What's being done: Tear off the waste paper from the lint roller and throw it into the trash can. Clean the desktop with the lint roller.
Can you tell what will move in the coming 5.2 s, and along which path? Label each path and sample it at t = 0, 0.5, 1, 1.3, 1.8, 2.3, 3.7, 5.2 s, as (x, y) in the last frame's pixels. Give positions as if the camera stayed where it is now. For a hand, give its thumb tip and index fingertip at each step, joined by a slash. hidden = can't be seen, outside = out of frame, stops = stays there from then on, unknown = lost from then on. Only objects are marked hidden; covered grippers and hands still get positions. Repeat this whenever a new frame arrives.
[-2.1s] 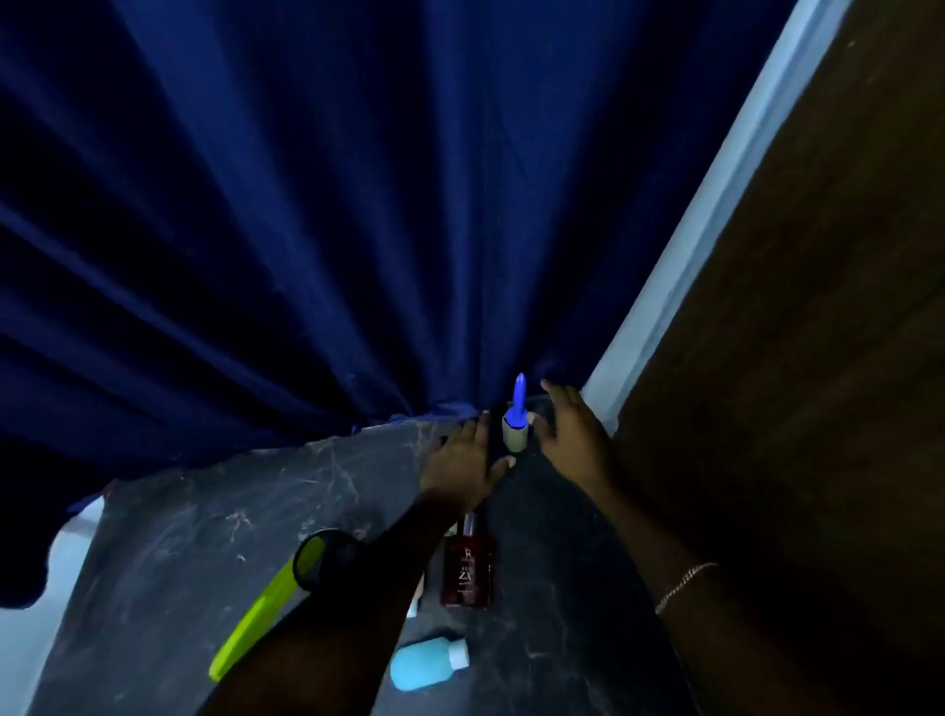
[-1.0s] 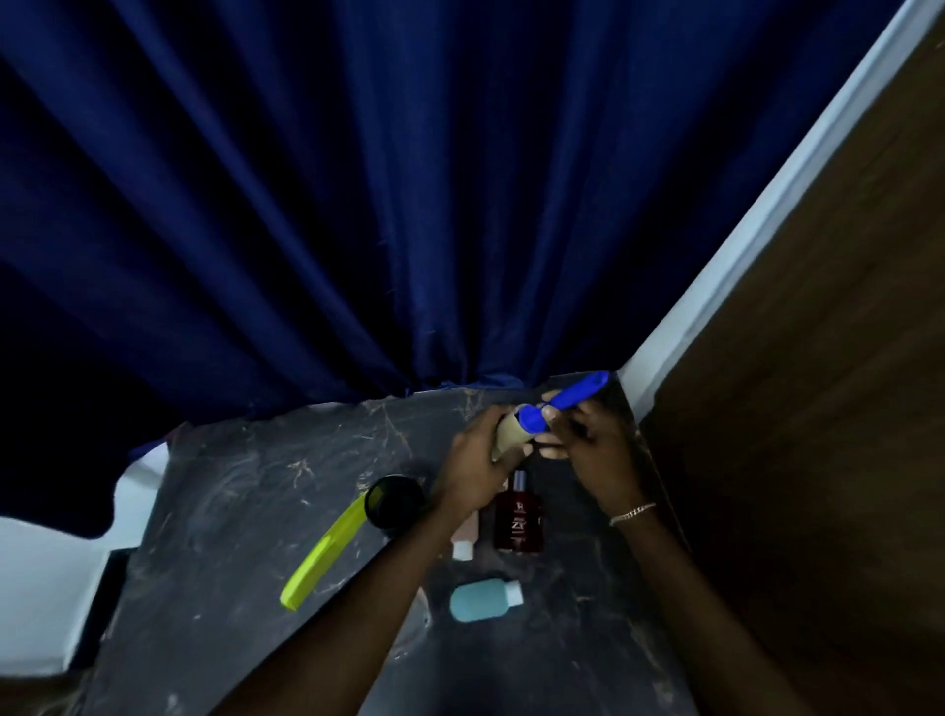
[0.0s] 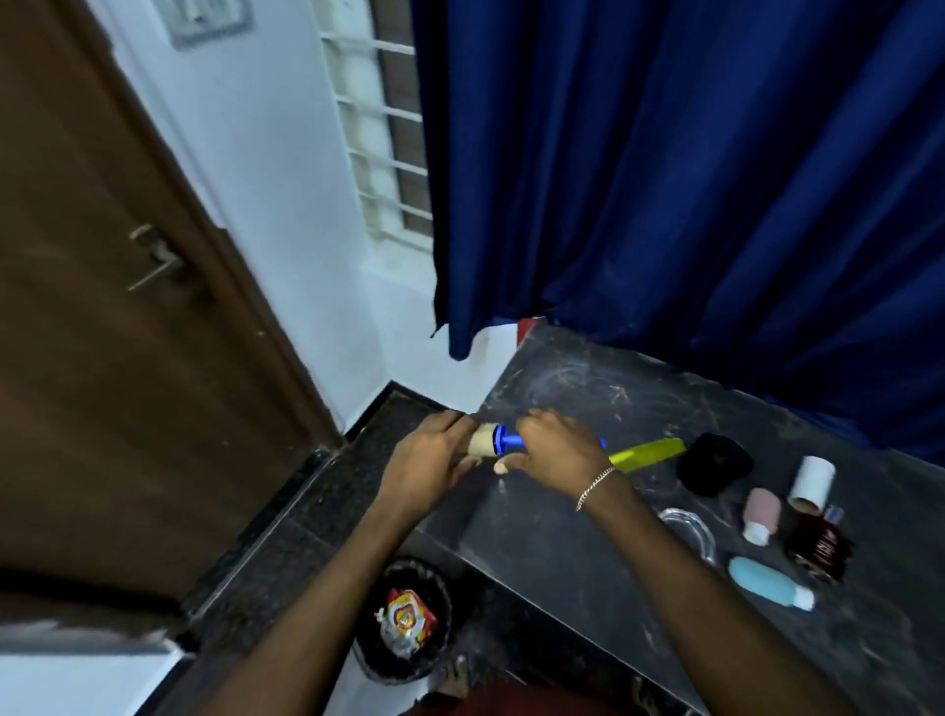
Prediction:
blue lint roller handle: (517, 440) (403, 461) (380, 505) (371, 533) (404, 580) (429, 592) (451, 519) outside
used beige paper roll: (478, 440) (337, 458) (276, 526) (300, 564) (349, 613) (377, 622) hidden hidden
left hand: (479, 461)/(478, 424) (335, 475)/(339, 442) (291, 541)/(278, 518) (314, 571)/(299, 562) (351, 602)/(340, 613) (376, 614)/(368, 625) (394, 533)/(369, 491) (869, 512)/(848, 470)
right hand: (493, 466)/(522, 438) (389, 480)/(424, 469) (367, 518)/(411, 525) (365, 542)/(396, 558) (397, 587)/(414, 599) (423, 598)/(436, 609) (446, 530)/(445, 542) outside/(942, 563)

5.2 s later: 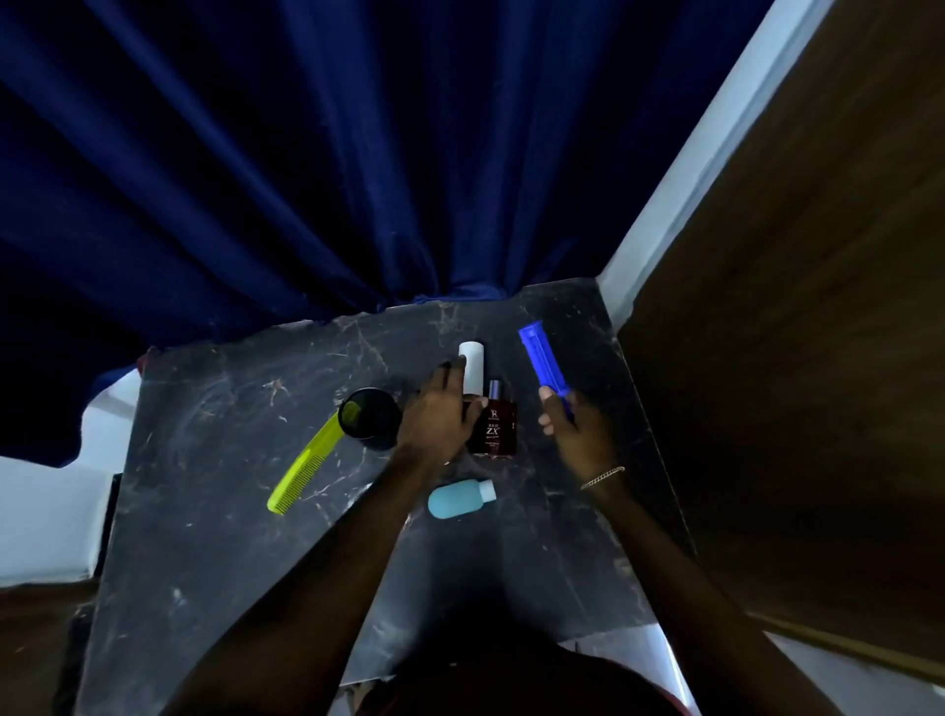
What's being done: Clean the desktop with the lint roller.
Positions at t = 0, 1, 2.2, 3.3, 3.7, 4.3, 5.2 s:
blue lint roller handle: (554, 384) (572, 377) (524, 421) (501, 437) (504, 445) (520, 429) (590, 340)
white lint roller refill: (471, 368) (476, 351) (418, 411) (456, 435) (463, 437) (478, 403) (582, 313)
left hand: (481, 400)/(458, 364) (486, 367)/(460, 360) (394, 445)/(403, 392) (421, 456)/(448, 406) (431, 462)/(454, 412) (456, 448)/(438, 349) (472, 405)/(439, 344)
right hand: (544, 391)/(542, 409) (563, 384)/(560, 394) (521, 441)/(513, 418) (488, 461)/(495, 453) (484, 468)/(500, 462) (531, 441)/(541, 460) (589, 352)/(603, 349)

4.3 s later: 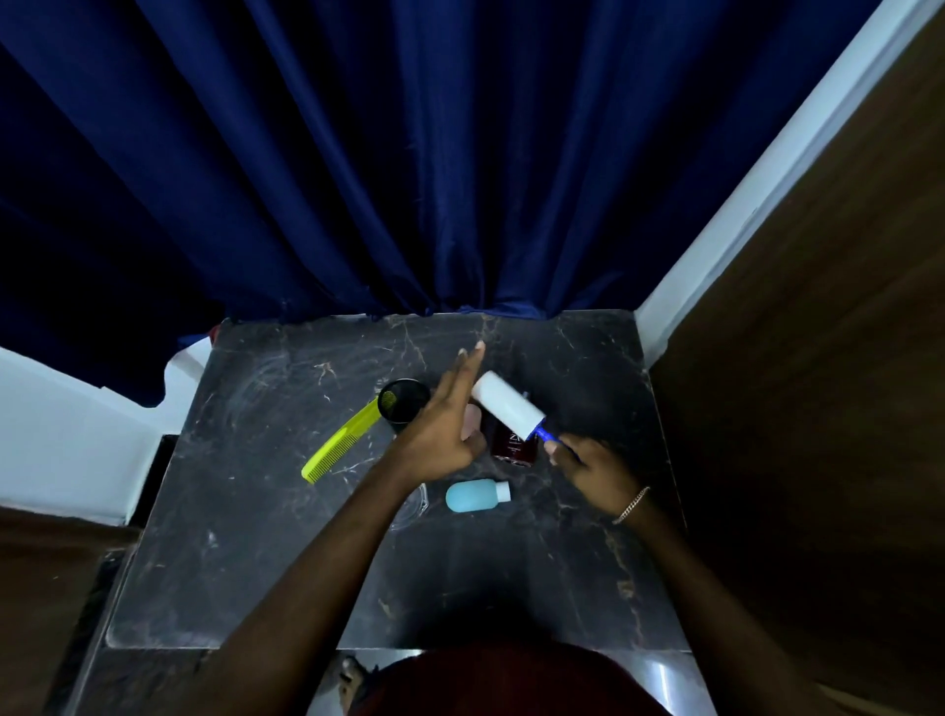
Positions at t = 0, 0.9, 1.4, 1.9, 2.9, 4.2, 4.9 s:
blue lint roller handle: (542, 433) (620, 366) (574, 370) (532, 376) (638, 359) (626, 355) (542, 371)
white lint roller refill: (506, 404) (616, 339) (569, 342) (519, 351) (636, 331) (618, 328) (530, 347)
left hand: (482, 436)/(479, 343) (501, 403)/(479, 345) (491, 400)/(468, 344) (489, 395)/(467, 340) (498, 389)/(480, 337) (489, 388)/(469, 335) (479, 388)/(459, 335)
right hand: (551, 444)/(558, 464) (618, 377)/(632, 377) (574, 382)/(587, 378) (533, 388)/(545, 385) (637, 374)/(648, 381) (626, 366)/(637, 379) (547, 383)/(558, 378)

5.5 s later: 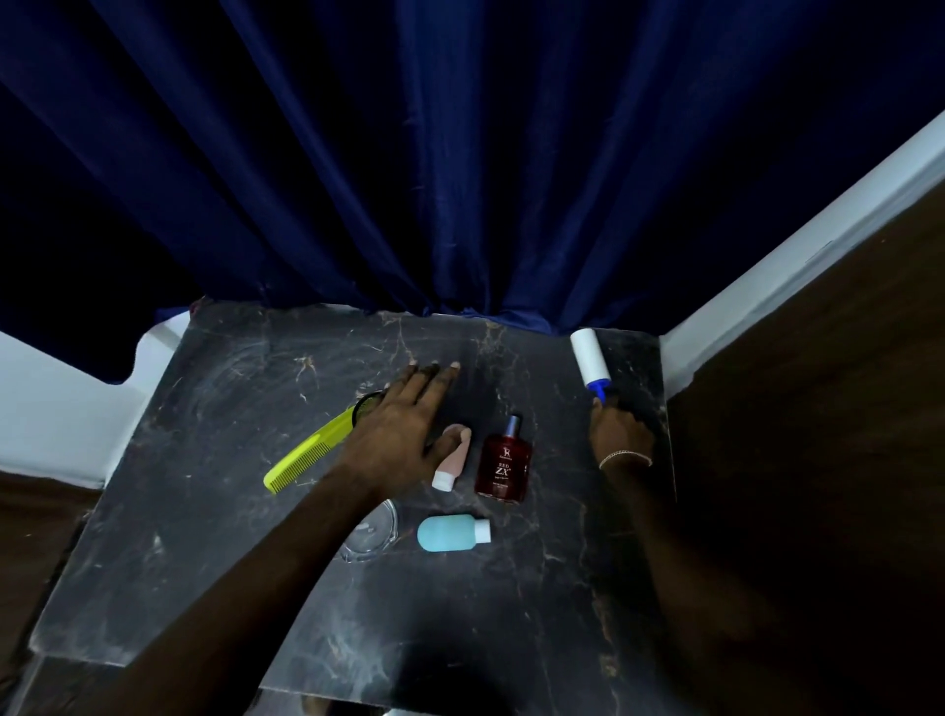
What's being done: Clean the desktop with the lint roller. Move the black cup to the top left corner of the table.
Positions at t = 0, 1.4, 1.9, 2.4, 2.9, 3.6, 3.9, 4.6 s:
blue lint roller handle: (598, 387) (599, 414) (601, 354) (594, 340) stops
white lint roller refill: (589, 357) (577, 401) (577, 367) stops
left hand: (464, 426)/(449, 358) (565, 419)/(586, 380) (584, 379)/(580, 356) (580, 369)/(572, 350) (572, 375)/(565, 337) (545, 373)/(529, 325) (510, 399)/(495, 340) (373, 466)/(326, 407)
right hand: (600, 401)/(614, 402) (606, 434)/(631, 451) (614, 342)/(624, 341) (597, 322)/(608, 324) (593, 325)/(602, 325) (586, 362)/(640, 324) (561, 394)/(615, 343) (428, 456)/(460, 400)

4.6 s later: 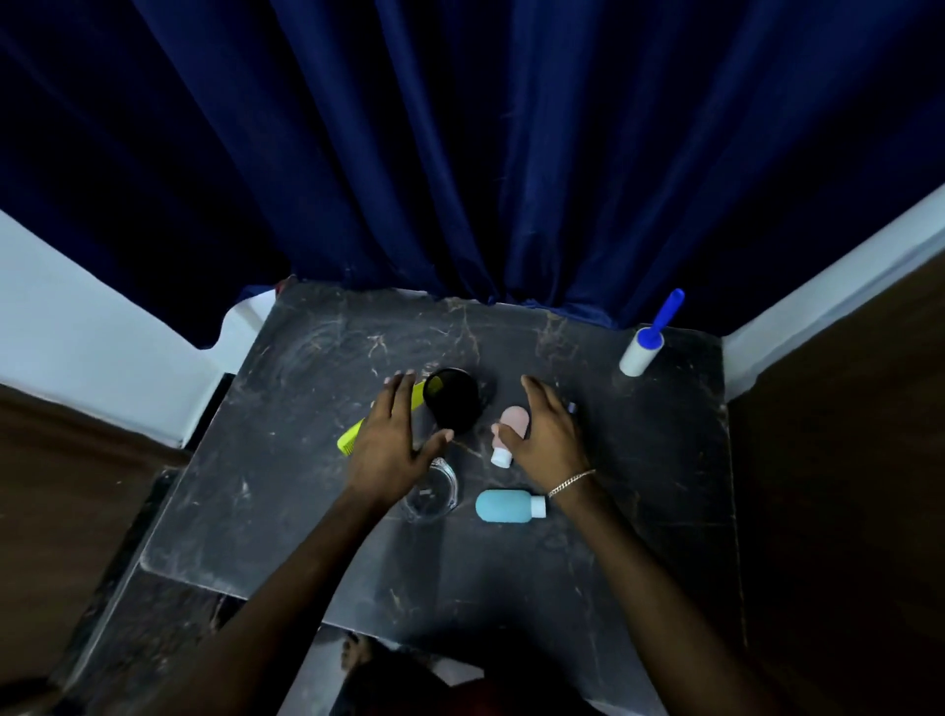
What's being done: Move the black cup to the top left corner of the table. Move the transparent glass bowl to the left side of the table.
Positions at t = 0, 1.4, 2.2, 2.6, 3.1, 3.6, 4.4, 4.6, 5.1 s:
black cup: (452, 399) (350, 353) (291, 313) stops
left hand: (449, 429)/(408, 374) (331, 373)/(323, 337) (273, 325)/(263, 293) (277, 324)/(265, 286) (266, 330)/(255, 305) (268, 407)/(260, 371) (392, 475)/(388, 455) (401, 491)/(396, 479) (395, 496)/(401, 479)
right hand: (498, 426)/(528, 378) (349, 375)/(363, 339) (286, 327)/(301, 303) (289, 324)/(302, 297) (287, 327)/(317, 286) (295, 395)/(330, 361) (437, 490)/(458, 477) (442, 501)/(461, 491) (442, 505)/(456, 492)

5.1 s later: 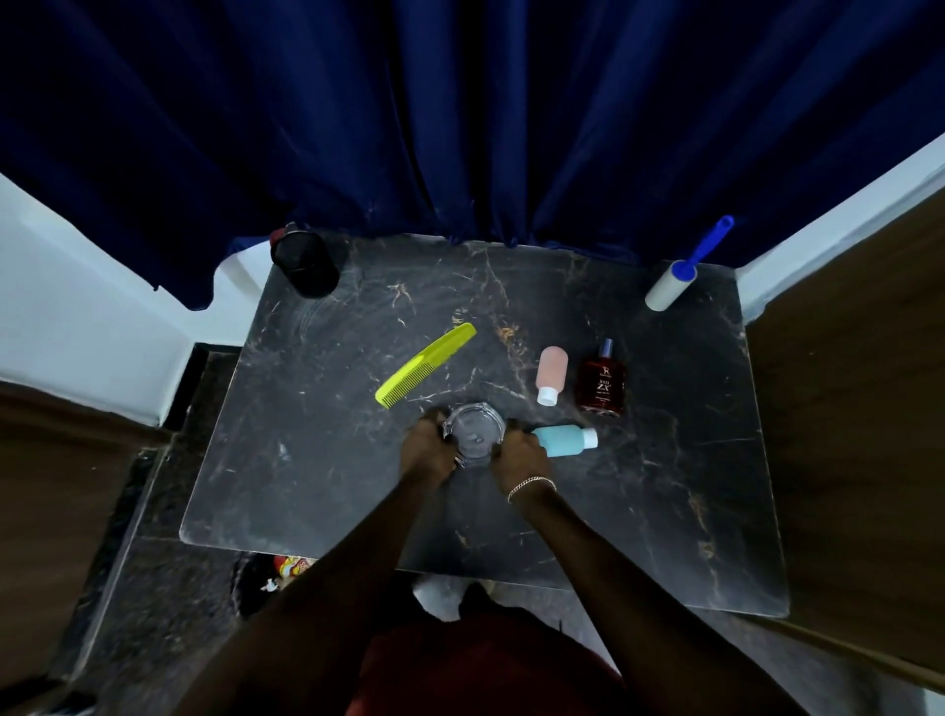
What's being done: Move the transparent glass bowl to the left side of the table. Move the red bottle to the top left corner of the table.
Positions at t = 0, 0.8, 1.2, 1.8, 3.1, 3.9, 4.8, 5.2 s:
transparent glass bowl: (474, 433) (342, 387) (289, 366) (279, 338) (284, 340) stops
left hand: (454, 441)/(455, 425) (313, 397)/(312, 392) (260, 375)/(260, 367) (248, 344)/(251, 338) (264, 335)/(248, 339) (470, 372)/(464, 348) (598, 371)/(589, 376) (603, 366)/(596, 365)
right hand: (501, 445)/(509, 433) (368, 390)/(379, 385) (313, 367)/(326, 360) (301, 339)/(314, 333) (299, 336)/(319, 335) (497, 378)/(511, 360) (616, 389)/(612, 387) (620, 389)/(620, 380)

